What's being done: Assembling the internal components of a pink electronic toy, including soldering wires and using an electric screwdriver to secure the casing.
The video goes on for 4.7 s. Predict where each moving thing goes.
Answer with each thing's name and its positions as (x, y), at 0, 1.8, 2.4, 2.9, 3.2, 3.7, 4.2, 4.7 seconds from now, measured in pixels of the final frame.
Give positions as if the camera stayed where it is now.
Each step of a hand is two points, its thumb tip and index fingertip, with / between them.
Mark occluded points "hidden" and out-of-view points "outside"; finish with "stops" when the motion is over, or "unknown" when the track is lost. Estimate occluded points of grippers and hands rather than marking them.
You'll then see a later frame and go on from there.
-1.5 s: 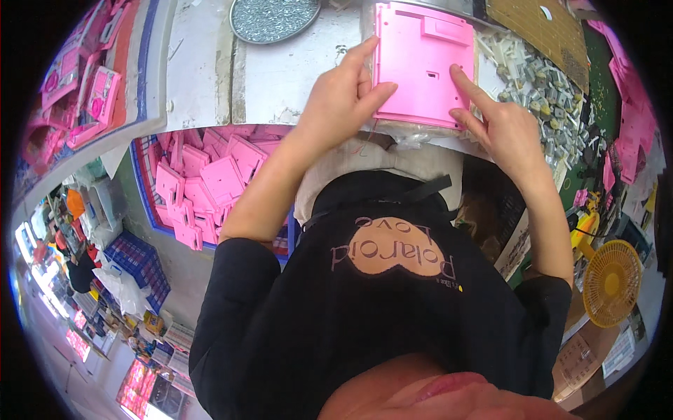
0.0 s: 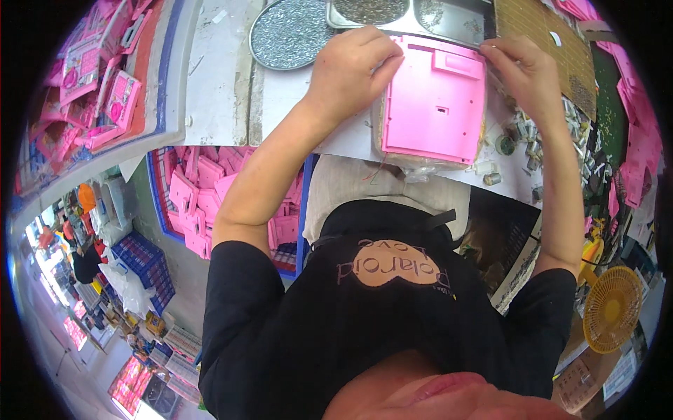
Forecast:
left hand: (398, 59)/(397, 52) (295, 41)/(285, 39) (299, 31)/(284, 49) (309, 77)/(293, 89) (362, 122)/(346, 123) (394, 144)/(383, 147) (388, 143)/(374, 142) (379, 143)/(365, 144)
right hand: (488, 50)/(487, 43) (499, 125)/(506, 118) (474, 140)/(474, 132) (487, 141)/(485, 129) (471, 177)/(471, 154) (483, 156)/(482, 143) (501, 256)/(502, 250) (524, 145)/(518, 147)

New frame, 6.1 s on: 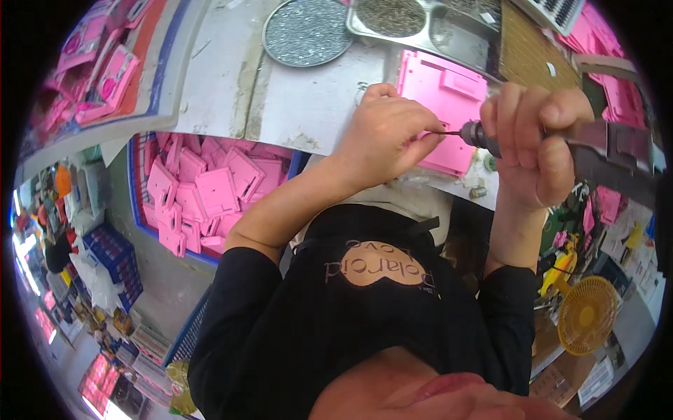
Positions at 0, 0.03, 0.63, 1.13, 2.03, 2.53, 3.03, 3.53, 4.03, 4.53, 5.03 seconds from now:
gray electric screwdriver: (584, 152) (586, 153) (584, 128) (560, 231) (562, 209) (567, 151) (575, 86) (578, 110) (542, 113) (533, 119) (539, 133)
left hand: (435, 136)/(439, 130) (435, 136)/(438, 130) (318, 30)/(308, 27) (295, 6)/(279, 18) (440, 132)/(455, 118) (440, 137)/(454, 122) (438, 139)/(447, 128) (437, 141)/(437, 133) (421, 135)/(415, 126) (422, 136)/(414, 127) (421, 140)/(416, 131)
right hand: (550, 160)/(552, 101) (545, 158)/(548, 102) (572, 139)/(555, 76) (524, 211)/(541, 186) (507, 183)/(523, 176) (518, 127)/(529, 124) (527, 64)/(534, 75) (578, 126)/(569, 84) (550, 160)/(529, 95) (532, 162)/(519, 103) (537, 175)/(525, 116)

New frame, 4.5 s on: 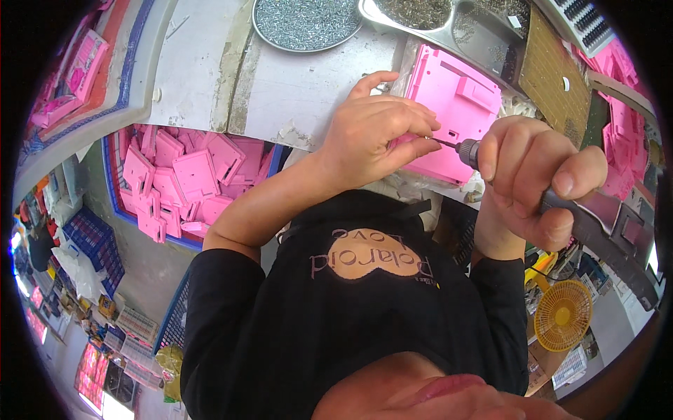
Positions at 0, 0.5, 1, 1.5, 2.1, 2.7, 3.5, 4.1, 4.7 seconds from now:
gray electric screwdriver: (573, 208) (572, 219) (574, 222) (598, 105) (574, 81) (575, 179) (517, 186) (535, 247) (503, 248)
left hand: (430, 145)/(425, 138) (427, 148)/(425, 142) (422, 145)/(427, 138) (416, 135)/(420, 129) (415, 133)/(414, 130) (412, 121)/(416, 113) (325, 17)/(313, 12) (400, 151)/(404, 144) (399, 145)/(429, 127)
right hand: (558, 246)/(567, 188) (557, 255)/(567, 201) (564, 257)/(573, 201) (564, 65)/(554, 50) (486, 33)/(494, 38) (545, 187)/(546, 121) (420, 159)/(437, 134) (520, 269)/(526, 207) (415, 219)/(433, 191)

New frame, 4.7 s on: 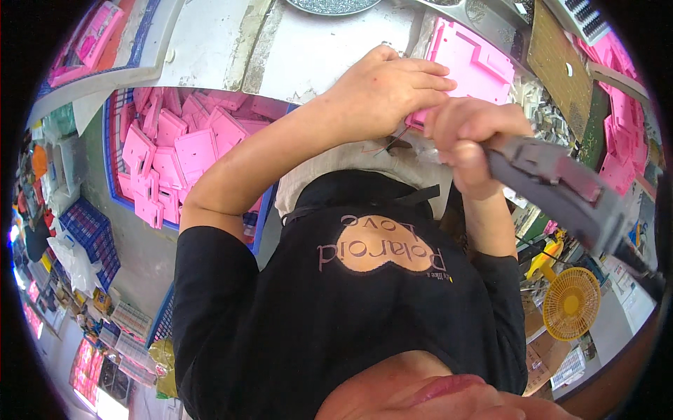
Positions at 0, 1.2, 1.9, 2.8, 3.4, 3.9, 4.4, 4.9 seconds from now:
pink toy casing with closed back cover: (463, 80) (462, 91) (201, 131) hidden hidden hidden hidden hidden
gray electric screwdriver: (542, 181) (567, 179) (613, 176) (608, 199) (616, 132) (614, 123) (612, 113) (609, 103)
open pink toy casing with circuit board: hidden hidden hidden hidden hidden (484, 53) (452, 89) (454, 86)
left hand: (416, 111)/(446, 94) (454, 110)/(478, 106) (184, 149)/(178, 155) unknown
right hand: (453, 152)/(467, 129) (547, 135)/(549, 133) (632, 204)/(636, 191) (609, 214)/(624, 180) (614, 152)/(640, 154) (533, 81)/(495, 41) (482, 88)/(490, 101) (480, 85)/(485, 87)

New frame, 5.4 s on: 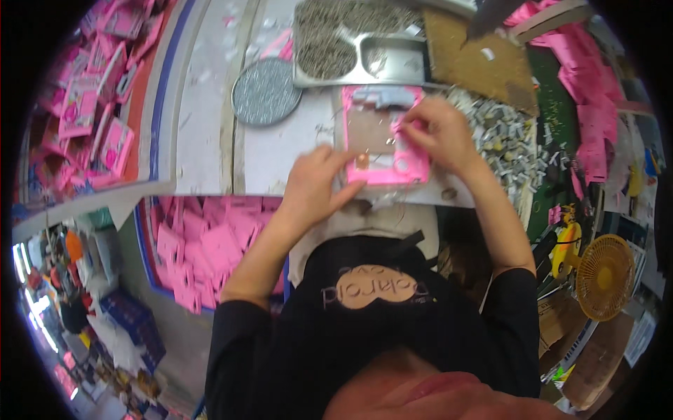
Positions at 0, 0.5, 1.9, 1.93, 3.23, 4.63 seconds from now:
left hand: (356, 183)/(354, 154) (392, 152)/(388, 133) (380, 206)/(391, 195) (376, 204)/(384, 194) (350, 197)/(351, 186) (353, 190)/(383, 168)
right hand: (407, 127)/(411, 121) (402, 123)/(404, 118) (394, 198)/(393, 175) (390, 195)/(389, 173) outside (432, 139)/(435, 130)

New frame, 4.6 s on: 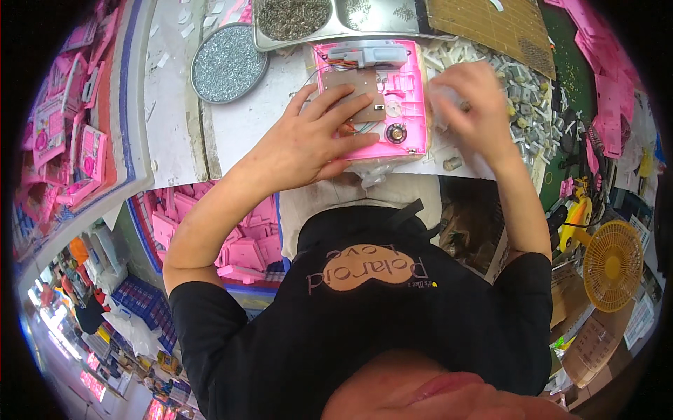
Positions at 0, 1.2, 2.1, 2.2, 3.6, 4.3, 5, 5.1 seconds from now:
small white plastic button piece: hidden (445, 149) (469, 160) (469, 161) (407, 107) (407, 108) hidden hidden
left hand: (340, 162)/(374, 136) (386, 113)/(387, 105) (399, 117)/(406, 105) (397, 118)/(403, 106) (374, 95)/(369, 92) (366, 94)/(364, 92) (469, 148)/(459, 146) (471, 155)/(461, 152)
right hand: (433, 101)/(437, 90) (445, 161)/(451, 138) (463, 175)/(469, 150) (463, 176)/(470, 151) (415, 113)/(416, 100) (436, 131)/(432, 101) (452, 158)/(458, 126) (456, 170)/(460, 136)

